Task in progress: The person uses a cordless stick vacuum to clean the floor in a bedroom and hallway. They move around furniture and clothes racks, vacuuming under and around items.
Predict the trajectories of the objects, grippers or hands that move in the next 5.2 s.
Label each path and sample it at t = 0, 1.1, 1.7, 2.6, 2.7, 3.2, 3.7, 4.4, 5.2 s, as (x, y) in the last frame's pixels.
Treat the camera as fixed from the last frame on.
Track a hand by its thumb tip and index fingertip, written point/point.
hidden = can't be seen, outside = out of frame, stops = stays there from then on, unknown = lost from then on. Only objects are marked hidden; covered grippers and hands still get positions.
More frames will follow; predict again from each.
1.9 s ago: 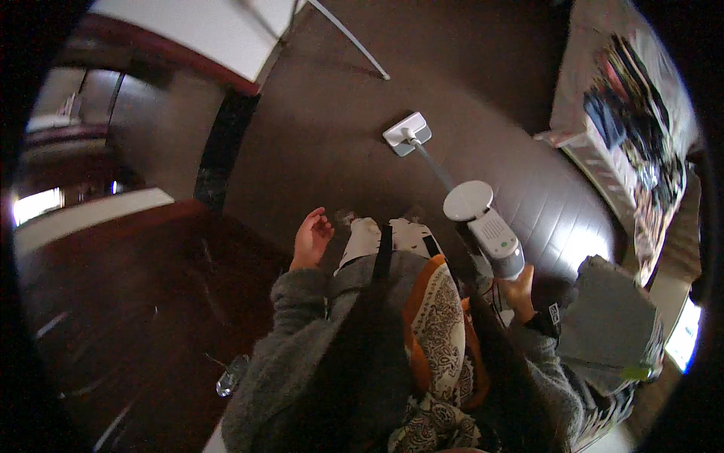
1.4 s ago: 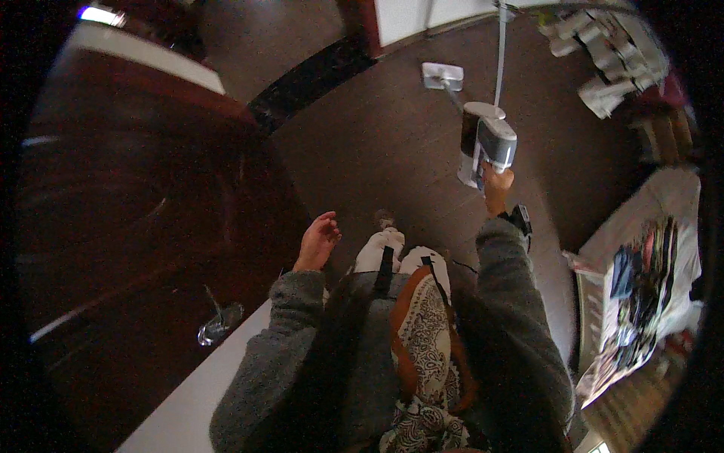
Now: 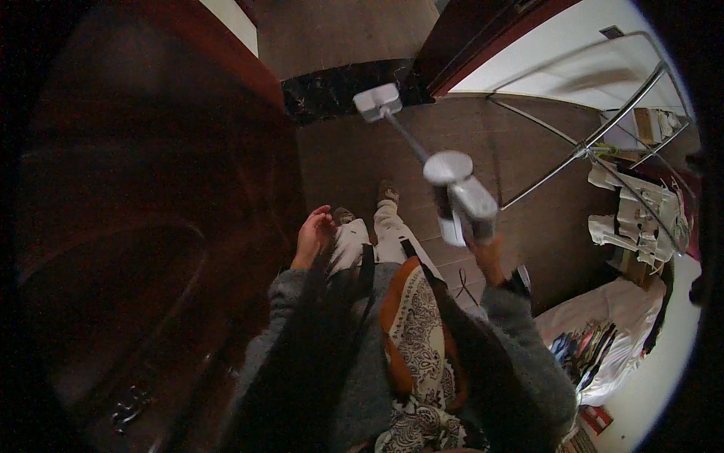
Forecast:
white cordless stick vacuum: (455, 190) (342, 139) (380, 190) (362, 54) (363, 49) outside outside (468, 162) (436, 139)
left hand: (322, 210)/(329, 203) (313, 246)/(316, 237) (296, 230)/(300, 220) (293, 154)/(295, 146) (311, 148)/(313, 141) (270, 114)/(273, 108) (261, 29)/(266, 25) (260, 54)/(267, 50) (270, 29)/(277, 26)
right hand: (468, 229)/(471, 220) (361, 175)/(369, 159) (422, 228)/(418, 217) (389, 70)/(398, 70) (379, 54)/(387, 53) (329, 2)/(339, 3) outside (423, 181)/(436, 181) (424, 150)/(439, 150)

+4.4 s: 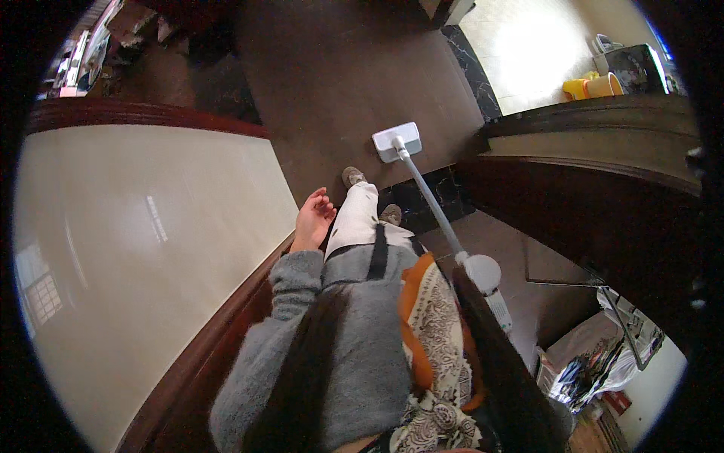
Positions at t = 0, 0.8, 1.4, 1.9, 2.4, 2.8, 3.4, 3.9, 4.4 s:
white cordless stick vacuum: (484, 283) (464, 263) (439, 169) (411, 51) (441, 64) outside (461, 47) outside outside
left hand: (319, 198)/(323, 190) (319, 161)/(325, 155) (303, 141)/(310, 135) (266, 101)/(272, 96) (290, 62)/(297, 58) (276, 49)/(278, 45) (274, 40)/(277, 39) outside (259, 18)/(263, 17)
right hand: (453, 299)/(461, 294) (455, 274)/(465, 269) (436, 206)/(443, 199) (426, 80)/(433, 74) (459, 92)/(461, 93) outside (469, 70)/(477, 74) outside outside

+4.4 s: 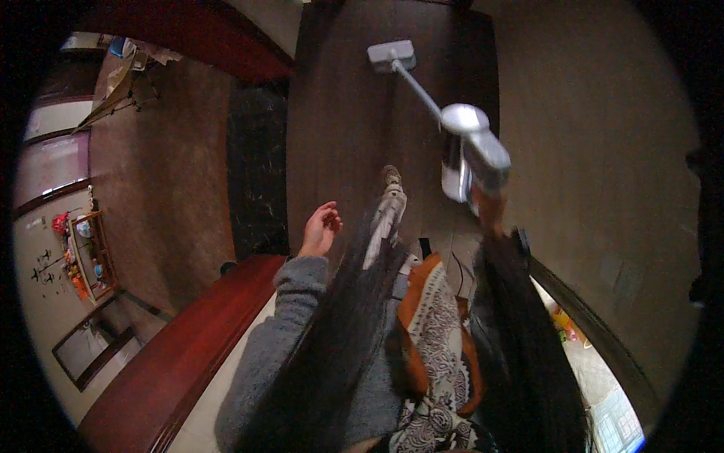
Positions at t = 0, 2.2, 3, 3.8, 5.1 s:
white cordless stick vacuum: (471, 147) (473, 269) (543, 74) (553, 10) outside
left hand: (327, 212)/(332, 206) (294, 151)/(302, 146) (324, 173)/(330, 164) (331, 38)/(336, 31) (445, 7)/(446, 3)
right hand: (473, 178)/(484, 172) (452, 313)/(459, 311) (539, 98)/(548, 103) (571, 36)/(573, 42) outside

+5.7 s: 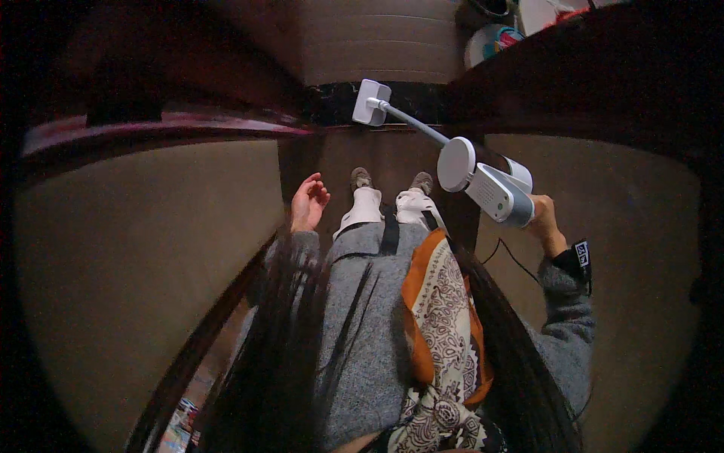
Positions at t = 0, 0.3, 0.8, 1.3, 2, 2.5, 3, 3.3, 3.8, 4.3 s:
white cordless stick vacuum: (477, 178) (491, 175) (494, 177) (480, 137) (480, 124) outside outside outside outside outside
left hand: (310, 183)/(315, 174) (303, 189)/(308, 180) (309, 186)/(314, 178) (319, 174)/(324, 168) (312, 126)/(317, 121) (270, 56)/(276, 53) (221, 39)/(228, 37) (217, 18)/(223, 15) (209, 0)/outside outside
right hand: (512, 213)/(514, 203) (516, 207)/(521, 201) (513, 219)/(520, 214) (483, 185)/(496, 181) (505, 163)/(513, 158) outside/(383, 1) outside outside outside outside

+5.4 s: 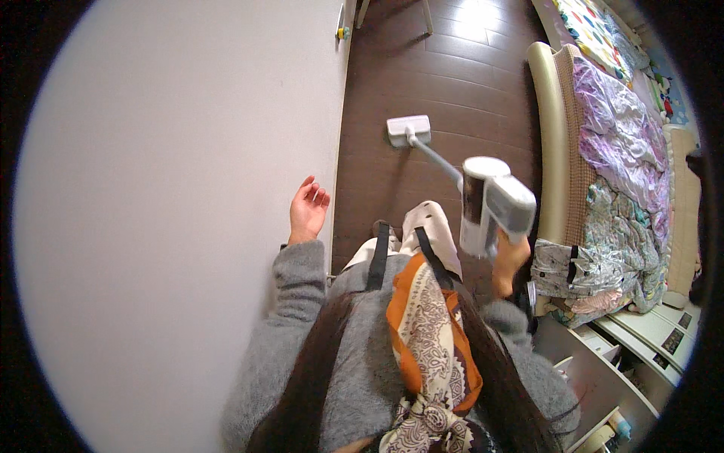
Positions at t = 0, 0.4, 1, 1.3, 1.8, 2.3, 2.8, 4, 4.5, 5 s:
white cordless stick vacuum: (491, 200) (420, 76) (391, 126) (377, 70) (381, 49) (372, 45) (390, 13) (361, 58) (314, 90) (472, 47)
left hand: (311, 185)/(313, 176) (296, 196)/(298, 188) (397, 182)/(393, 167) (385, 102)/(382, 103) (399, 76)/(393, 77) (378, 72)/(372, 72) (398, 31)/(391, 36) (355, 88)/(350, 93) (290, 112)/(289, 106) (463, 68)/(459, 68)
right hand: (499, 230)/(506, 225) (420, 92)/(425, 95) (379, 165)/(387, 157) (383, 115)/(391, 93) (473, 92)/(481, 83) (460, 77)/(465, 70) (470, 89)/(476, 82) (425, 100)/(422, 96) (431, 128)/(427, 126) (460, 74)/(470, 78)

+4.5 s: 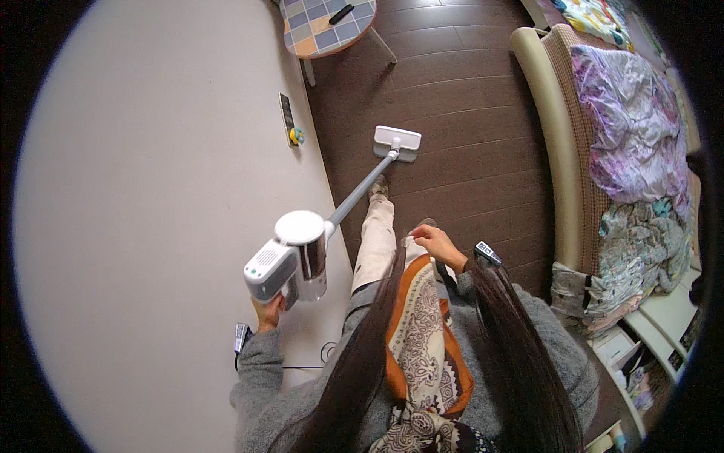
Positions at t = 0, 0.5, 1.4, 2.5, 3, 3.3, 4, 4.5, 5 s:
white cordless stick vacuum: (293, 255) (443, 118) (501, 237) (521, 28) outside outside outside outside outside
left hand: (283, 294)/(279, 285) (437, 157)/(433, 153) (468, 115)/(486, 110) outside unknown
right hand: (416, 241)/(414, 235) (433, 190)/(447, 177) (495, 277)/(501, 280) (534, 43)/(538, 45) outside outside outside outside outside

